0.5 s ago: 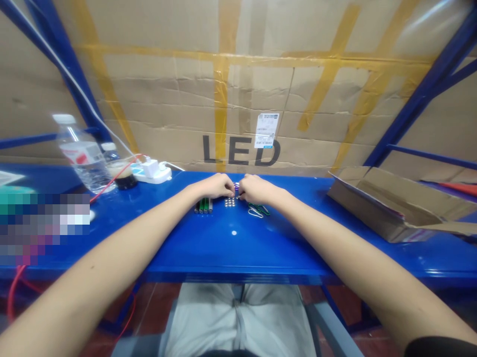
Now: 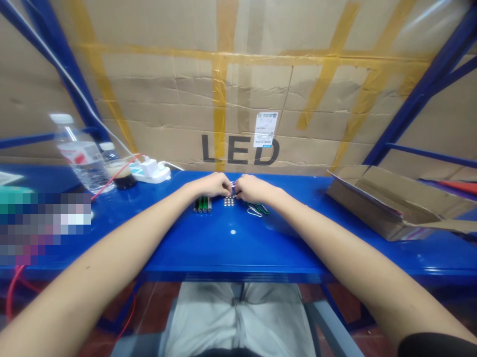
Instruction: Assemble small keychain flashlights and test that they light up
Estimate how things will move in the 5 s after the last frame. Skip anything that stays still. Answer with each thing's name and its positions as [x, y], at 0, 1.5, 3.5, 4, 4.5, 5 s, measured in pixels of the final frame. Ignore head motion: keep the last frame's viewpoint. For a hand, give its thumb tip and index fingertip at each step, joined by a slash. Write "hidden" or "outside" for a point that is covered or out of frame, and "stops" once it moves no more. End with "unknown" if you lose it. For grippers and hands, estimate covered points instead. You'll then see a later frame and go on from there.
small flashlight end cap: [234, 187] [239, 178] [240, 174] [243, 170] [243, 183] [247, 191]
dark carabiner clip: [237, 187] [243, 178] [244, 174] [246, 171] [259, 168] [259, 180]
left hand: [228, 195]/[230, 197] [241, 184]/[243, 178] [240, 177]/[239, 176] [241, 177]/[239, 178] [239, 185]/[243, 184] [243, 192]/[246, 194]
right hand: [239, 197]/[239, 198] [240, 178]/[246, 187] [242, 173]/[242, 180] [243, 173]/[248, 169] [256, 168]/[261, 164] [260, 181]/[263, 180]

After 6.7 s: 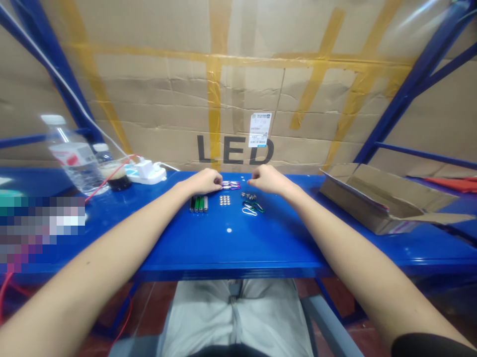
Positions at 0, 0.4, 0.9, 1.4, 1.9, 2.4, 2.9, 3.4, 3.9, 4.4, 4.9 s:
purple flashlight body: [226, 187] [227, 183] [236, 176] [235, 171] [235, 170] [228, 177] [224, 187] [226, 189] [226, 188] [223, 188] [220, 188]
small flashlight end cap: [232, 187] [233, 184] [241, 176] [240, 171] [241, 169] [243, 170] [242, 172] stops
blue carabiner clip: [237, 187] [238, 185] [243, 181] [244, 176] [244, 174] [242, 175] [240, 177] stops
left hand: [222, 187]/[222, 189] [227, 182]/[229, 183] [240, 172]/[239, 175] [236, 170]/[234, 177] [235, 173]/[237, 175] [229, 173]/[234, 173] [224, 190]/[227, 195] [222, 192]/[228, 198] [226, 191]/[232, 197] [221, 191]/[228, 197] [218, 190]/[223, 193]
right hand: [249, 183]/[254, 186] [244, 180]/[244, 179] [241, 176]/[242, 178] [241, 175]/[244, 175] [243, 170]/[247, 174] [242, 170]/[245, 175] [242, 174]/[244, 179] [242, 177]/[244, 181] stops

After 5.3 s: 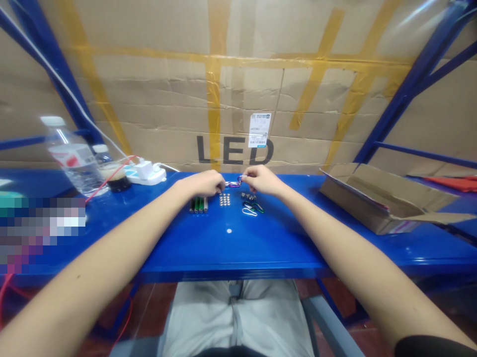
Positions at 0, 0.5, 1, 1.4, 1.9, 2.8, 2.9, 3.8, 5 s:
purple flashlight body: [219, 188] [182, 193] [187, 208] stops
small flashlight end cap: [241, 177] [241, 177] [240, 178] [233, 182] [232, 183] [236, 172] [237, 170] [241, 172] [240, 190]
blue carabiner clip: [239, 180] [239, 181] [240, 182] hidden hidden [239, 177] [239, 177] [243, 177] [250, 177]
left hand: [216, 190]/[222, 193] [187, 193]/[188, 194] [196, 188]/[197, 190] [218, 192]/[222, 195] [217, 193]/[222, 196] [242, 178]/[236, 175] [238, 174]/[235, 173] [240, 173]/[240, 172] [238, 191]/[239, 191]
right hand: [242, 179]/[243, 183] [242, 179]/[243, 184] [242, 180]/[242, 186] [232, 183]/[234, 186] [231, 183]/[234, 187] [236, 173]/[236, 173] [238, 173]/[234, 171] [246, 170]/[244, 174] [256, 178]/[253, 179]

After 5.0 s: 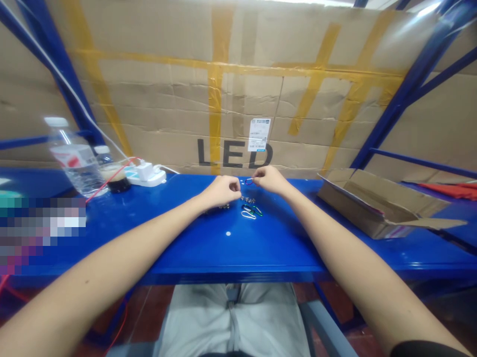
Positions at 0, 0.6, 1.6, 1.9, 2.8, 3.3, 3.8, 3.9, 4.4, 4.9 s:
purple flashlight body: hidden hidden [223, 185] [229, 175] [233, 173] [225, 178] [223, 191] [224, 191] [222, 191] [219, 191]
blue carabiner clip: [249, 180] [247, 202] [245, 211] stops
small flashlight end cap: hidden hidden [228, 186] [236, 174] [240, 172] [242, 174] stops
purple carabiner clip: hidden hidden [233, 187] [239, 179] stops
left hand: [237, 194]/[239, 194] [235, 194]/[239, 196] [223, 184]/[221, 185] [231, 177]/[235, 172] [234, 175]/[235, 176] [227, 174]/[231, 174] [225, 192]/[227, 195] [225, 192]/[228, 196] [221, 193]/[226, 197] [214, 192]/[223, 196]
right hand: [255, 181]/[252, 182] [254, 196]/[252, 200] [242, 181]/[244, 183] [238, 180]/[235, 174] [240, 178]/[243, 180] [243, 177]/[244, 181] [244, 178]/[244, 184] stops

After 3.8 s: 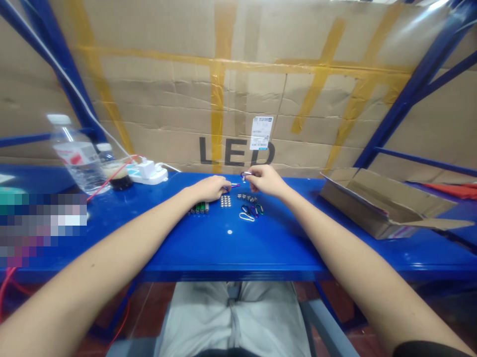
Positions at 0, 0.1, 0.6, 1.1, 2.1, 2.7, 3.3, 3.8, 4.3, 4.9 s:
purple flashlight body: [224, 189] [225, 190] [223, 189] [221, 189] [185, 204] [186, 211] [186, 211] [186, 211] hidden hidden
left hand: [226, 190]/[228, 194] [227, 190]/[229, 194] [223, 191]/[227, 195] [216, 190]/[225, 195] [190, 201]/[192, 202] [224, 187]/[231, 189] [220, 189]/[232, 195] [226, 186]/[234, 188] [240, 177]/[237, 175] [241, 173]/[237, 175]

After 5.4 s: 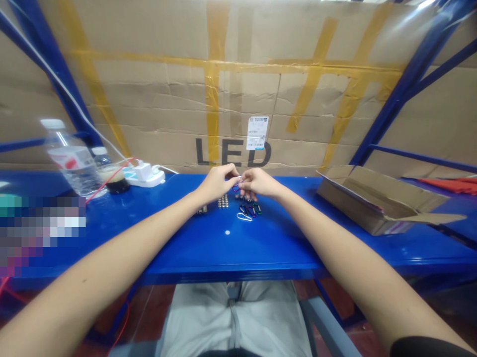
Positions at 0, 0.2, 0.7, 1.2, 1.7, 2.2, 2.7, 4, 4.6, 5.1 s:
purple flashlight body: hidden hidden hidden hidden [223, 185] [232, 176] [235, 178] [222, 190] stops
purple carabiner clip: [237, 187] [243, 182] [247, 190] [250, 209] stops
flashlight end cap with carabiner: [231, 186] [231, 186] [231, 186] [231, 186] [231, 186] [237, 176] [241, 176] [244, 171] stops
left hand: [238, 179]/[238, 180] [231, 178]/[237, 175] [236, 188]/[237, 190] [232, 185]/[236, 189] [221, 186]/[220, 187] [231, 175]/[234, 175] [235, 180]/[235, 185] [224, 187]/[227, 192] [220, 190]/[227, 192] [226, 189]/[227, 192]
right hand: [238, 187]/[239, 184] [243, 183]/[244, 181] [252, 187]/[250, 190] [253, 204]/[250, 205] [248, 194]/[248, 196] [234, 180]/[233, 179] [239, 180]/[241, 183] [245, 173]/[241, 175] stops

